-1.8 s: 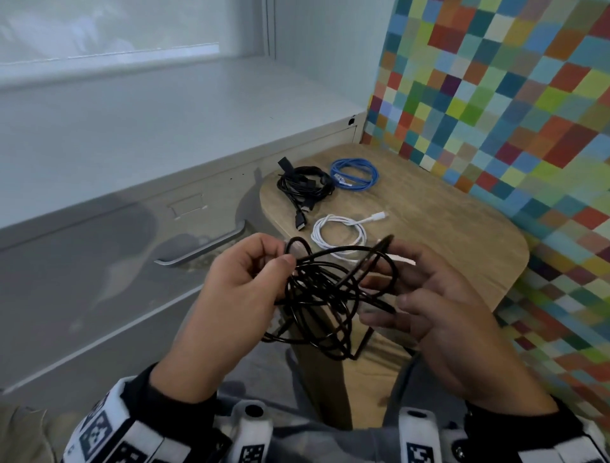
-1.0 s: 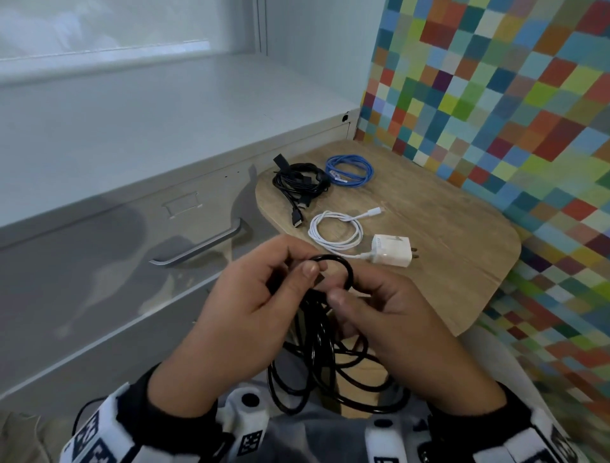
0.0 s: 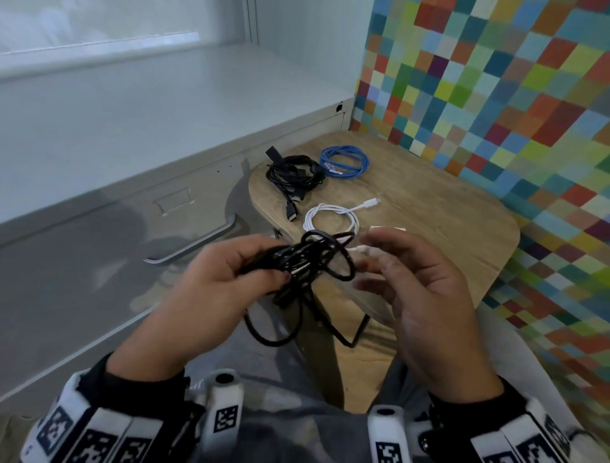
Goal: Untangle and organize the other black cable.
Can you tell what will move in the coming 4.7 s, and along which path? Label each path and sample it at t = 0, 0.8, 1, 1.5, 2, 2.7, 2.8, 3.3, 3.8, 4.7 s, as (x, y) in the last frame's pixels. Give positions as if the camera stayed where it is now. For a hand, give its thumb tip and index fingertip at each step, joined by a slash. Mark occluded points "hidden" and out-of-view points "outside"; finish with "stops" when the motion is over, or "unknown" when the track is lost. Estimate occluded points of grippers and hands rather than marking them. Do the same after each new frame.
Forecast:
long black cable with barrel plug: (300, 265) (274, 268) (287, 276) (308, 292) (309, 294) (248, 257) (238, 246) (255, 246) (313, 282) (281, 259)
left hand: (285, 283)/(300, 264) (234, 222)/(249, 247) (255, 232)/(270, 224) (290, 255)/(289, 259) (299, 261)/(320, 267) (229, 228)/(236, 211) (217, 221)/(219, 201) (229, 231)/(221, 193) (285, 251)/(289, 222) (241, 225)/(254, 200)
right hand: (379, 258)/(369, 238) (356, 273)/(346, 242) (358, 269)/(348, 243) (366, 254)/(369, 240) (345, 272)/(347, 262) (414, 250)/(397, 247) (387, 256)/(366, 240) (361, 265)/(350, 237) (332, 303)/(310, 300) (385, 257)/(372, 249)

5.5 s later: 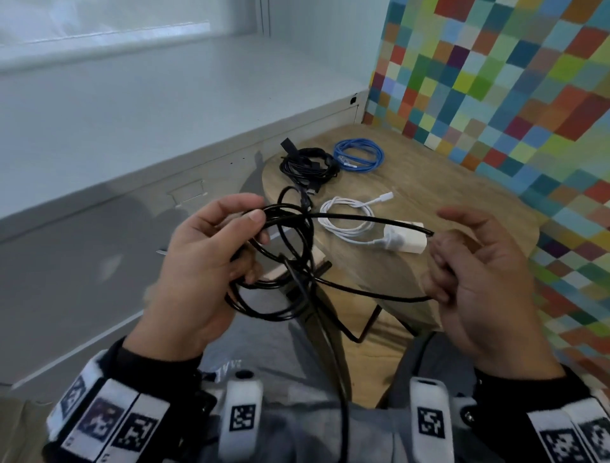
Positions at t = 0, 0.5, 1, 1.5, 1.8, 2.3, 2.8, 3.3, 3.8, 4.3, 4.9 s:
long black cable with barrel plug: (281, 260) (251, 230) (222, 225) (275, 234) (299, 248) (233, 218) (318, 267) (326, 277) (318, 275) (309, 283) (295, 264)
left hand: (267, 216)/(266, 205) (209, 201)/(213, 188) (175, 189)/(182, 178) (236, 208)/(246, 195) (255, 214)/(260, 200) (189, 187)/(197, 172) (303, 254)/(317, 221) (328, 279)/(330, 234) (324, 271)/(326, 242) (305, 249)/(307, 253) (288, 239)/(284, 233)
right hand: (435, 237)/(439, 214) (413, 253)/(408, 219) (474, 223)/(464, 214) (392, 251)/(381, 231) (327, 299)/(319, 251) (399, 257)/(390, 250) (360, 272)/(360, 244) (376, 262)/(356, 231) (375, 264)/(353, 247) (377, 249)/(366, 254) (422, 234)/(399, 234)

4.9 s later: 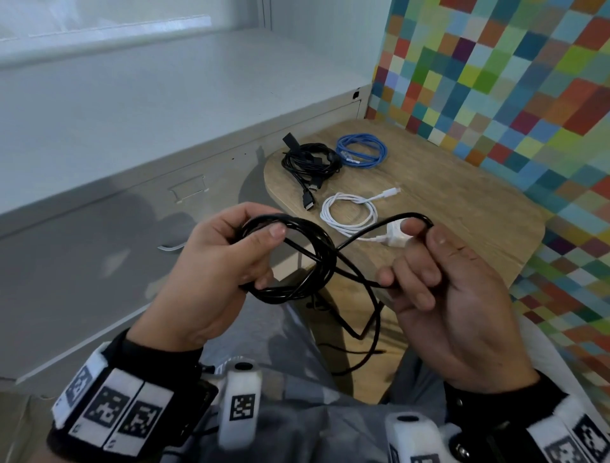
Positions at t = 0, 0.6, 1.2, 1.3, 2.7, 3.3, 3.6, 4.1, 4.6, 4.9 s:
long black cable with barrel plug: (297, 260) (313, 260) (298, 242) (301, 243) (313, 275) (330, 257) (353, 250) (377, 258) (380, 312) (382, 267)
left hand: (290, 235)/(286, 229) (292, 242)/(308, 202) (272, 218)/(284, 181) (273, 218)/(286, 180) (306, 249)/(309, 245) (257, 206)/(268, 207) (199, 201)/(175, 206) (246, 198)/(212, 156) (376, 281)/(387, 258) (244, 215)/(248, 236)
right hand: (427, 230)/(404, 230) (386, 252)/(373, 227) (408, 243)/(384, 270) (409, 242)/(381, 269) (359, 259)/(357, 262) (362, 263)/(358, 252) (384, 246)/(383, 243) (407, 243)/(403, 228) (378, 270)/(375, 247) (409, 248)/(413, 221)

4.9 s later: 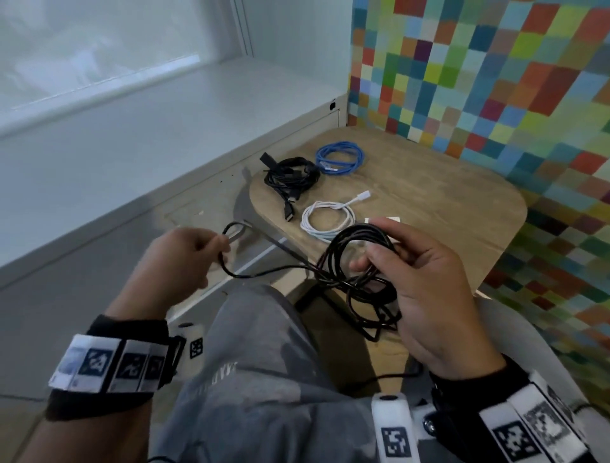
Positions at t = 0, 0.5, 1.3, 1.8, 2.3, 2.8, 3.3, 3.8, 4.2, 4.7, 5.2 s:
long black cable with barrel plug: (353, 267) (345, 272) (357, 265) (323, 282) (316, 294) (331, 288) (344, 316) (363, 260) (345, 264) (334, 287) (312, 288)
left hand: (225, 233)/(231, 252) (266, 290)/(300, 289) (335, 311)/(332, 294) (151, 225)/(150, 204) (155, 234)/(145, 197) (220, 275)/(244, 198) (328, 289)/(353, 250) (120, 186)/(128, 217) (174, 237)/(178, 224) (301, 294)/(302, 281) (270, 279)/(284, 275)
right hand: (371, 247)/(371, 221) (367, 248)/(363, 224) (382, 244)/(383, 220) (351, 270)/(320, 271) (322, 296)/(318, 302) (337, 268)/(334, 286) (316, 289)/(310, 291) (396, 235)/(388, 243) (378, 248)/(361, 229) (357, 255)/(334, 231) (378, 225)/(362, 225)

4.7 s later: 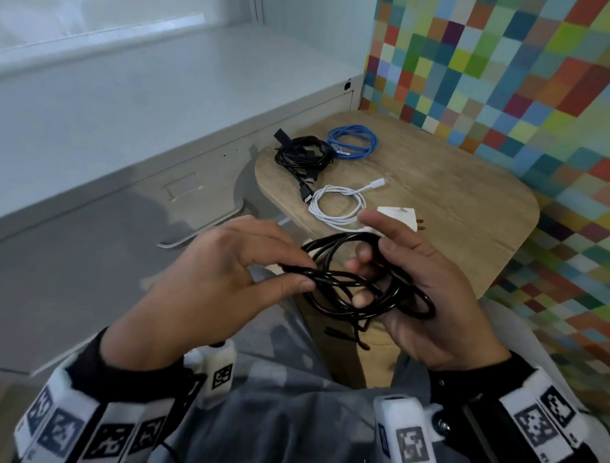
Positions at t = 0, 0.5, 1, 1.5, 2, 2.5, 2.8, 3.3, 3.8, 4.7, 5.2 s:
long black cable with barrel plug: (351, 277) (326, 276) (284, 269) (308, 290) (297, 264) (276, 265) (261, 276) (227, 258) (260, 254) (227, 246) (281, 272)
left hand: (316, 281)/(317, 268) (282, 263)/(297, 260) (245, 220)/(259, 230) (290, 244)/(305, 251) (219, 206)/(233, 215) (201, 201)/(214, 208) (199, 203)/(211, 210) (157, 189)/(172, 194) (221, 193)/(233, 199) (147, 178)/(165, 182) (245, 203)/(256, 210)
right hand: (377, 244)/(353, 217) (407, 214)/(389, 213) (347, 262)/(348, 263) (304, 304)/(291, 278) (395, 226)/(387, 234) (398, 224)/(376, 227) (350, 266)/(337, 259) (375, 240)/(361, 251) (391, 236)/(390, 182) (444, 209)/(426, 211) (348, 252)/(354, 196)

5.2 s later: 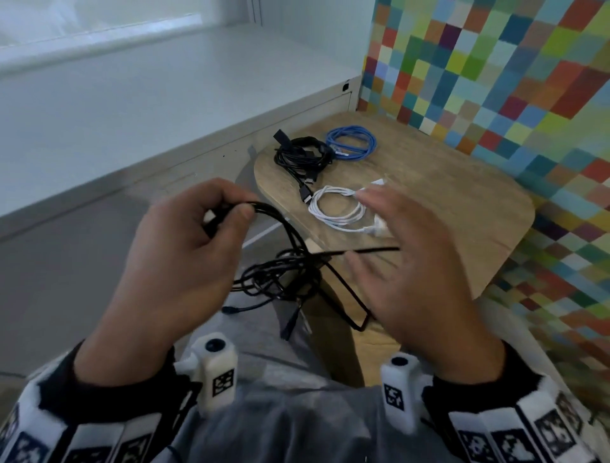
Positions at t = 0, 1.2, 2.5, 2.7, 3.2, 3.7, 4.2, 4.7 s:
long black cable with barrel plug: (284, 272) (290, 285) (280, 293) (297, 283) (309, 277) (304, 296) (302, 284) (312, 318)
left hand: (248, 204)/(259, 211) (250, 205)/(265, 211) (217, 235)/(242, 231) (216, 204)/(229, 260) (321, 280)/(321, 279) (323, 276)/(309, 275) (235, 214)/(242, 206) (218, 178)/(228, 204)
right hand: (349, 252)/(355, 196) (324, 277)/(310, 247) (330, 285)/(319, 251) (347, 266)/(337, 263) (338, 262)/(330, 247) (328, 272)/(324, 236) (355, 261)/(353, 257) (349, 265)/(346, 255)

